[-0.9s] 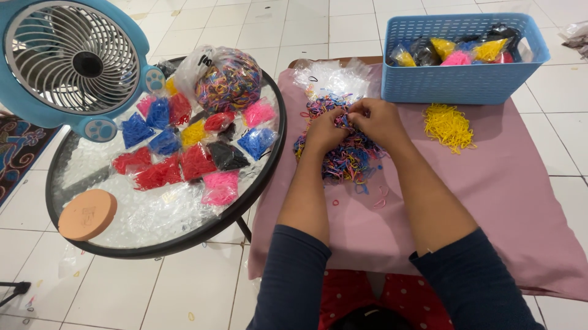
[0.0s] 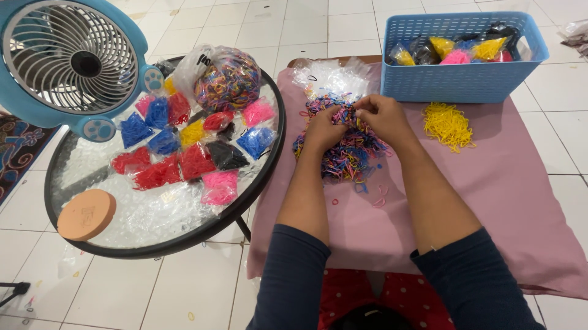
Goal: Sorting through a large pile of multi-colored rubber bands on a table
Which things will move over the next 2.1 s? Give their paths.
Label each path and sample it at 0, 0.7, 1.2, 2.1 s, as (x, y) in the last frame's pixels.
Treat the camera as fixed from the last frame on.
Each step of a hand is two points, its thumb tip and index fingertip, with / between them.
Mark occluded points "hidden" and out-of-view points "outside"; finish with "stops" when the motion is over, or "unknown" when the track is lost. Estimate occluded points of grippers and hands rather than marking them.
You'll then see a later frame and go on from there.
left hand: (348, 123)/(344, 111) (366, 120)/(363, 118) (360, 121)/(359, 120) (355, 113)/(355, 112)

